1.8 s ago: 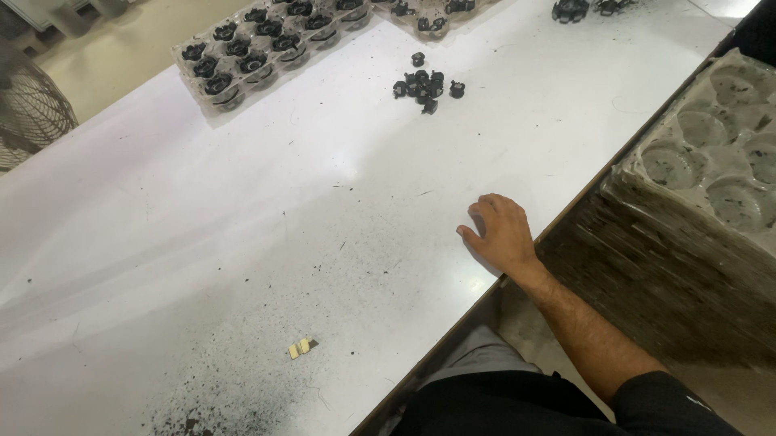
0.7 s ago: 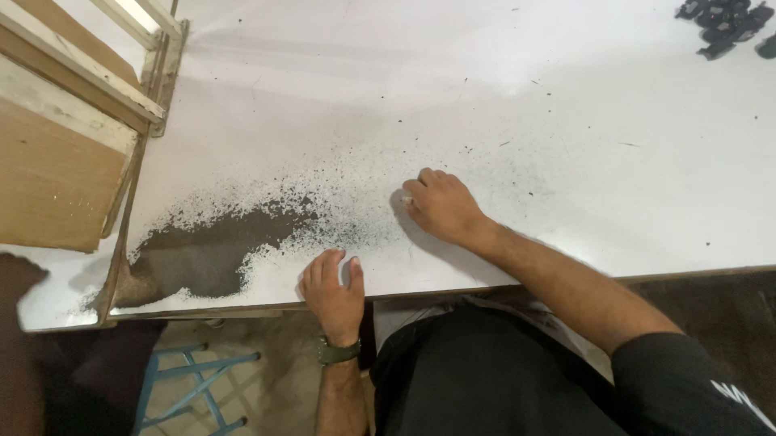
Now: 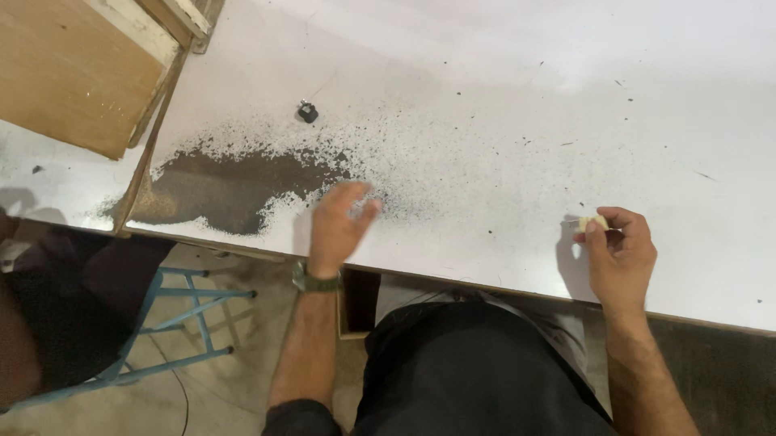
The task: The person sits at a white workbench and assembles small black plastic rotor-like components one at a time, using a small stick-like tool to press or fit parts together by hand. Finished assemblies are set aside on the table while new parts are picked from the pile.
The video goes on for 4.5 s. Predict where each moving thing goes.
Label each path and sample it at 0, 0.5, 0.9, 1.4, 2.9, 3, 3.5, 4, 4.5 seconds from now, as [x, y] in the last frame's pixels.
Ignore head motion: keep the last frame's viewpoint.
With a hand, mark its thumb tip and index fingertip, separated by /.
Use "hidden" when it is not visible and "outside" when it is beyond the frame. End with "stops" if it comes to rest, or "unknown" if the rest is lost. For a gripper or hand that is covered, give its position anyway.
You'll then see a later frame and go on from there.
small blade with yellow tape: [589, 223] [584, 222] [563, 230] [539, 248] [502, 279] [503, 279] [503, 280] [498, 275] [498, 269]
small black plastic bobbin: [308, 113] [348, 111] [484, 239] [487, 248] stops
left hand: [386, 201]/[375, 183] [369, 105]/[349, 99] [484, 246]/[478, 231] [473, 265]/[475, 253] [478, 271]/[483, 261] [478, 273]/[481, 266] [478, 266]/[477, 260] stops
right hand: [596, 223]/[605, 214] [592, 223]/[598, 216] [563, 237]/[576, 229] [552, 264]/[544, 252] [496, 278]/[501, 270] [497, 278]/[502, 270] [498, 280]/[502, 271] [497, 281]/[500, 273] [496, 274]/[495, 267]

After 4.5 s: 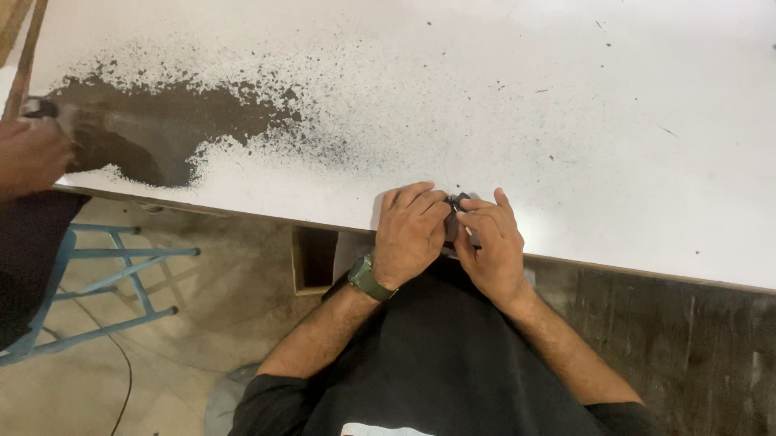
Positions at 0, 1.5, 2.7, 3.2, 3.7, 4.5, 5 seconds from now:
small blade with yellow tape: [462, 219] [478, 193] stops
right hand: [461, 225]/[461, 217] [456, 222]/[471, 203] [452, 229]/[465, 209] [454, 228]/[468, 210] [458, 229]/[468, 207] stops

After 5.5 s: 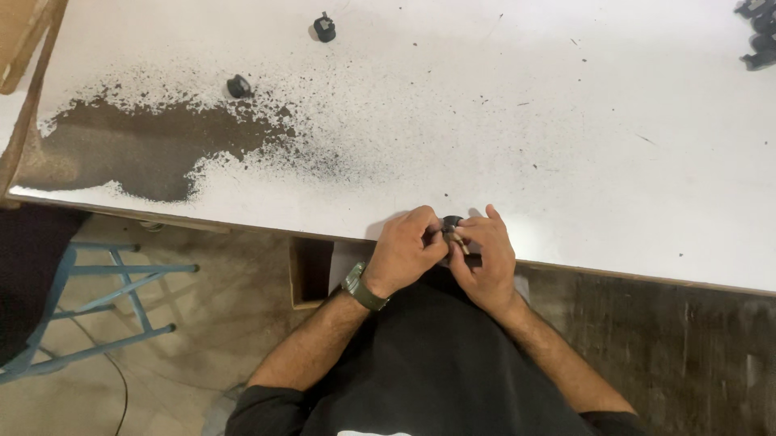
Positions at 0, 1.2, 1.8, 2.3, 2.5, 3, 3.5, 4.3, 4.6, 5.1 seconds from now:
small blade with yellow tape: [460, 240] [593, 192] [572, 190] [545, 192] [498, 201] [464, 216] [464, 215] [471, 215] [469, 214] [468, 258]
small black plastic bobbin: [451, 225] [598, 140] [692, 95] stops
small black plastic bobbin: [239, 87] [239, 87] [239, 87] [389, 146] [456, 213] [479, 228] [480, 222] [460, 215] [455, 215] [454, 219]
left hand: [439, 234]/[430, 232] [334, 209]/[333, 204] [285, 123]/[243, 102] [366, 161]/[370, 131] [429, 225]/[441, 198] [442, 250]/[453, 230] [443, 243]/[449, 230] [446, 242]/[445, 232] [443, 243]/[442, 233] [438, 245]/[438, 234]
right hand: [454, 243]/[460, 230] [589, 202]/[601, 188] [573, 200]/[585, 187] [545, 214]/[540, 202] [489, 231]/[491, 211] [455, 252]/[458, 221] [451, 250]/[458, 221] [455, 246]/[467, 219] [452, 250]/[467, 221] [461, 262]/[469, 252]

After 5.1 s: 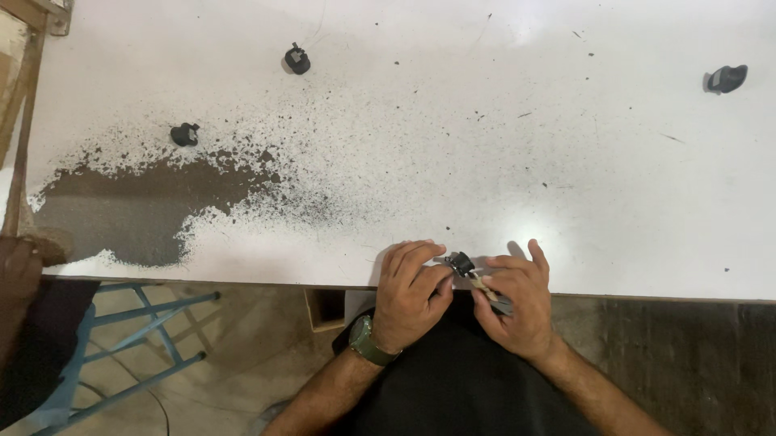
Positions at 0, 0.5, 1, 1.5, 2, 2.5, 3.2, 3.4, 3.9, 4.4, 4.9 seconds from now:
small blade with yellow tape: [484, 288] [478, 292] [471, 286] [470, 286] [467, 283] [463, 273] [473, 236] [471, 238] [472, 241] stops
small black plastic bobbin: [461, 263] [460, 263] [461, 260] [461, 261] [460, 263] [459, 262] [464, 262] [468, 269] [472, 269] [477, 270] [477, 279]
left hand: [449, 279]/[448, 269] [446, 280]/[446, 275] [453, 279]/[456, 272] [449, 275]/[448, 270] [449, 276]/[450, 272] [446, 275]/[448, 270] [436, 266]/[437, 254] [442, 267]/[443, 259] [439, 277]/[442, 269] [434, 272]/[436, 268] [450, 255]/[450, 245]
right hand: [477, 291]/[484, 283] [467, 290]/[471, 282] [466, 289]/[471, 283] [469, 290]/[474, 286] [467, 287]/[470, 285] [466, 283]/[463, 278] [459, 273]/[465, 248] [457, 275]/[464, 252] [454, 276]/[466, 252] [453, 277]/[466, 253] [454, 283]/[462, 255]

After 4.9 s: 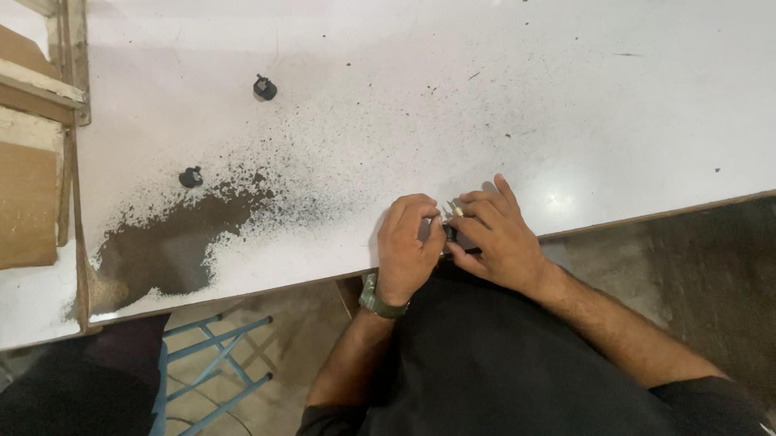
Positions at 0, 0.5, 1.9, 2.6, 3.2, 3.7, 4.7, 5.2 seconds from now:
small blade with yellow tape: [455, 210] [457, 207] [476, 245] [607, 134] [587, 136] [589, 136] [584, 141] [578, 142]
small black plastic bobbin: [447, 233] [446, 230] [457, 221] outside stops
small black plastic bobbin: [264, 87] [264, 87] [264, 87] [264, 87] [264, 87] [263, 84] [387, 120] [417, 168]
small black plastic bobbin: [190, 177] [190, 177] [190, 177] [190, 177] [190, 177] [190, 177] [322, 179] [394, 180]
left hand: [437, 222]/[433, 212] [424, 247]/[419, 236] [443, 237]/[441, 229] [297, 273]/[290, 274] [308, 190]/[276, 172] [285, 78]/[246, 60] [433, 164]/[394, 103] [400, 196]/[372, 145]
right hand: [452, 248]/[450, 220] [451, 246]/[452, 219] [466, 240]/[460, 234] [610, 143]/[618, 133] [589, 142]/[598, 136] [588, 141]/[598, 130] [581, 143]/[592, 128] [576, 145]/[588, 129]

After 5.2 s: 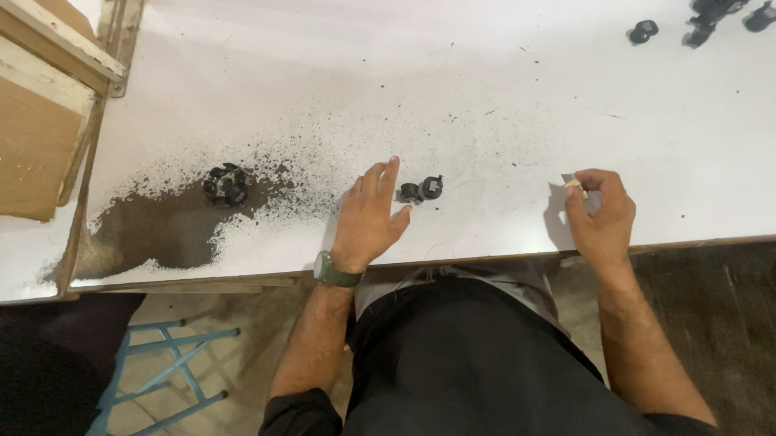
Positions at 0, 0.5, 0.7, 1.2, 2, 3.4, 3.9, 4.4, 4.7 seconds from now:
small blade with yellow tape: [572, 183] [555, 190] [497, 210] [470, 217] [477, 226] [467, 268] stops
small black plastic bobbin: [410, 193] [439, 221] [453, 227] [452, 233] [458, 241] stops
left hand: [411, 209]/[395, 158] [430, 231]/[429, 211] [446, 240]/[443, 217] [448, 246]/[444, 231] [450, 253]/[447, 246] [445, 261]/[445, 255] [442, 257]/[440, 249] [446, 259]/[448, 253] [447, 254]/[446, 247]
right hand: [571, 185]/[582, 173] [558, 208]/[547, 201] [501, 243]/[496, 225] [462, 251]/[466, 228] [464, 254]/[476, 240] [465, 269]/[467, 262] stops

